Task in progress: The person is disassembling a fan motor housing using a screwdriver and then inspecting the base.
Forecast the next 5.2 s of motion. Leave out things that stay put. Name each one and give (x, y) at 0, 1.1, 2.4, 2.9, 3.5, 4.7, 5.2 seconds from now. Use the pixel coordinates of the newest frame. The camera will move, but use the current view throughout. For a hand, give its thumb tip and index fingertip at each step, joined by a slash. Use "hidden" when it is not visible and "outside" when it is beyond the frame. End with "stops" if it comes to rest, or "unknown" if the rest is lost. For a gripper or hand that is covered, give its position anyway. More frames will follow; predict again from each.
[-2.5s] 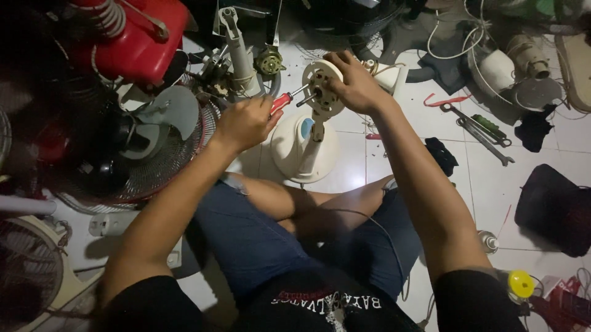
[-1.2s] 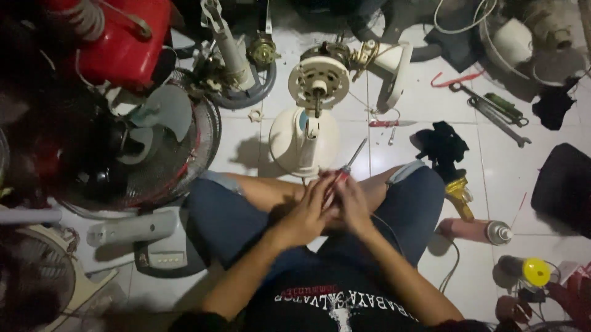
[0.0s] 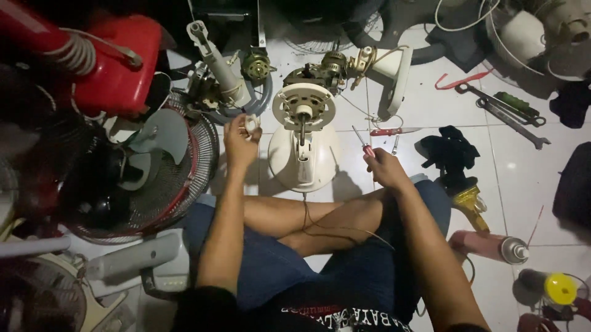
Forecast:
red-handled screwdriver: (366, 148) (358, 151) (356, 155) (355, 155) (354, 156) (351, 163) (349, 166)
white plastic lock nut: (250, 124) (315, 114) (311, 116) (313, 114) (307, 118) (296, 120) (294, 120)
left hand: (257, 132)/(244, 116) (315, 118)/(305, 99) (319, 124)/(311, 103) (306, 116)/(306, 106) (299, 118)/(295, 105) (310, 123)/(285, 111) (304, 122)/(293, 109)
right hand: (366, 158)/(370, 158) (361, 162)/(364, 162) (359, 165)/(362, 164) (360, 165)/(362, 164) (358, 166)/(364, 162) (362, 172)/(363, 173) (361, 179)/(359, 176)

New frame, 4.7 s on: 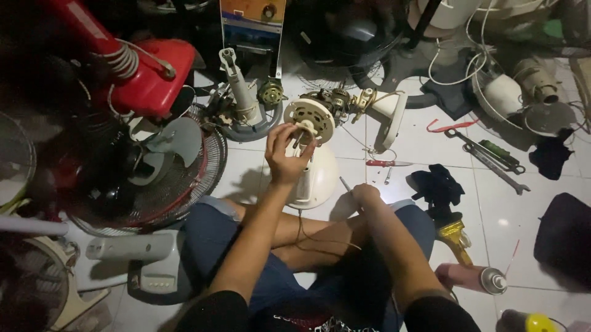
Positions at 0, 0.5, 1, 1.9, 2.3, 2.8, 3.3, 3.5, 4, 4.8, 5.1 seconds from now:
red-handled screwdriver: (349, 189) (347, 191) (362, 200) stops
white plastic lock nut: (305, 131) (304, 131) (310, 131) (310, 124) (311, 125) (312, 126) (308, 125) (310, 125) (310, 125) (318, 130) (324, 132)
left hand: (316, 138)/(295, 126) (311, 138)/(302, 125) (299, 138)/(308, 126) (298, 158)/(297, 133) (296, 140)/(301, 120) (286, 129)/(294, 111) (291, 141)/(293, 109) (290, 132)/(296, 115) (299, 129)/(302, 117) (332, 133)/(313, 119) (330, 138)/(324, 123)
right hand: (359, 198)/(359, 198) (357, 204)/(356, 201) (343, 150)/(342, 141) (320, 162)/(326, 120) (319, 165)/(325, 129) (318, 172)/(321, 142) (314, 172)/(313, 156) (324, 150)/(325, 118) (321, 158)/(326, 122) (417, 203)/(424, 184) (405, 205)/(412, 187)

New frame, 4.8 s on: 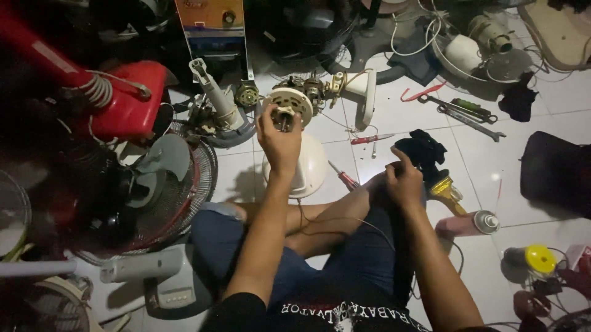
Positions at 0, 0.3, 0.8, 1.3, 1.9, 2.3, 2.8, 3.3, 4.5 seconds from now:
left hand: (298, 116)/(277, 106) (297, 122)/(287, 108) (304, 126)/(277, 101) (303, 126)/(275, 103) (298, 131)/(269, 97) (284, 120)/(296, 105) (298, 112)/(283, 104) (289, 123)/(295, 103) (286, 118)/(295, 105)
right hand: (390, 169)/(393, 150) (380, 173)/(383, 155) (380, 173)/(381, 156) (378, 173)/(378, 158) (375, 173)/(376, 160) (373, 171)/(374, 159) (373, 171)/(372, 161) stops

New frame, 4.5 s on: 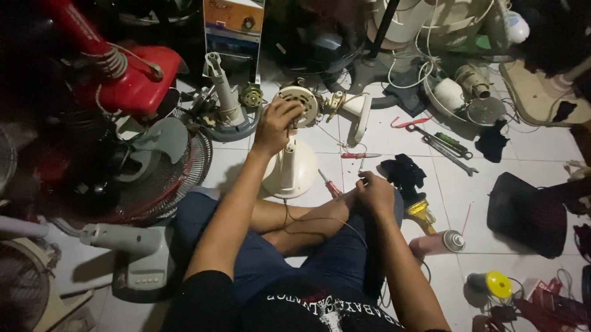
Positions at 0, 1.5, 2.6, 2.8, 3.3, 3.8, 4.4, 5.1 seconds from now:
left hand: (293, 120)/(303, 109) (308, 123)/(293, 100) (288, 120)/(303, 103) (290, 118)/(293, 93) (279, 118)/(297, 84) (278, 108)/(295, 84) (286, 98)/(297, 88) (287, 101)/(300, 88)
right hand: (361, 183)/(361, 178) (362, 186)/(362, 180) (358, 186)/(359, 181) (330, 170)/(331, 157) (301, 121)/(300, 106) (300, 119)/(300, 104) (283, 127)/(298, 107) (297, 107)/(312, 115)

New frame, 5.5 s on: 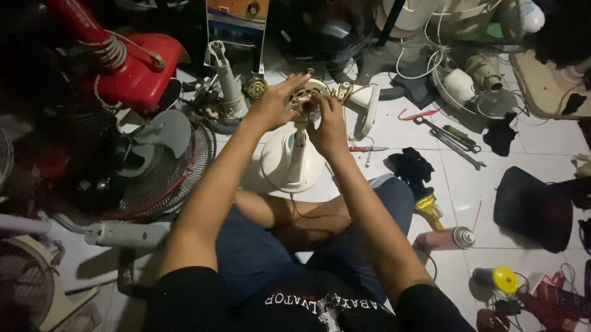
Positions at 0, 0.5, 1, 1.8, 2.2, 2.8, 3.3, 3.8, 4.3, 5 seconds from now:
white plastic lock nut: (307, 105) (309, 108) (308, 108) (305, 107) (300, 104) (307, 105) (302, 101) (305, 106) (308, 104) (306, 120)
left hand: (296, 114)/(310, 77) (295, 98)/(306, 77) (300, 97)/(312, 82) (293, 103)/(310, 80) (290, 103)/(306, 79) (294, 113)/(308, 79) (285, 102)/(304, 78) (284, 108)/(305, 78) (286, 107)/(305, 79) (279, 179)/(277, 169)
right hand: (311, 124)/(313, 96) (306, 133)/(310, 114) (307, 136)/(307, 117) (295, 113)/(311, 102) (296, 102)/(310, 99) (297, 105)/(316, 112) (298, 104)/(307, 105) (303, 101)/(307, 114) (310, 99)/(314, 121) (361, 182)/(358, 170)

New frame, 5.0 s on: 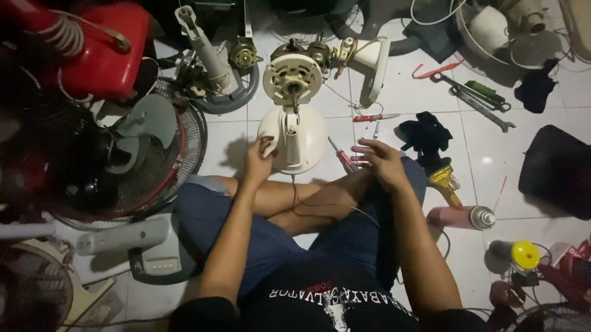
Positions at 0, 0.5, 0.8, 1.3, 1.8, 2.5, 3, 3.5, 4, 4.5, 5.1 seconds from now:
white plastic lock nut: (294, 88) (294, 88) (294, 88) (338, 51) outside hidden hidden hidden hidden hidden hidden
white table fan body with blue panel: (292, 121) (295, 122) (281, 121) (281, 112) (294, 95) (299, 148) (338, 180) (395, 163) (431, 119) (436, 92) (450, 62)
gray power cord: (331, 205) (331, 205) (331, 205) (331, 205) (320, 193) (294, 124) (282, 118) (264, 78) (212, 8) (224, 16) hidden
left hand: (276, 151)/(274, 140) (282, 160)/(271, 136) (284, 155)/(271, 136) (280, 156)/(264, 149) (321, 178)/(321, 176) (305, 120)/(306, 119) (308, 72)/(310, 63) (246, 35)/(233, 46) outside outside (271, 159)/(261, 162)
right hand: (364, 154)/(361, 140) (285, 147)/(296, 119) (288, 149)/(298, 118) (293, 119)/(295, 111) (347, 90)/(352, 61) (403, 134)/(411, 85) (442, 146)/(439, 102) (468, 132)/(466, 91) (512, 78)/(560, 24) (506, 59)/outside (487, 38)/outside

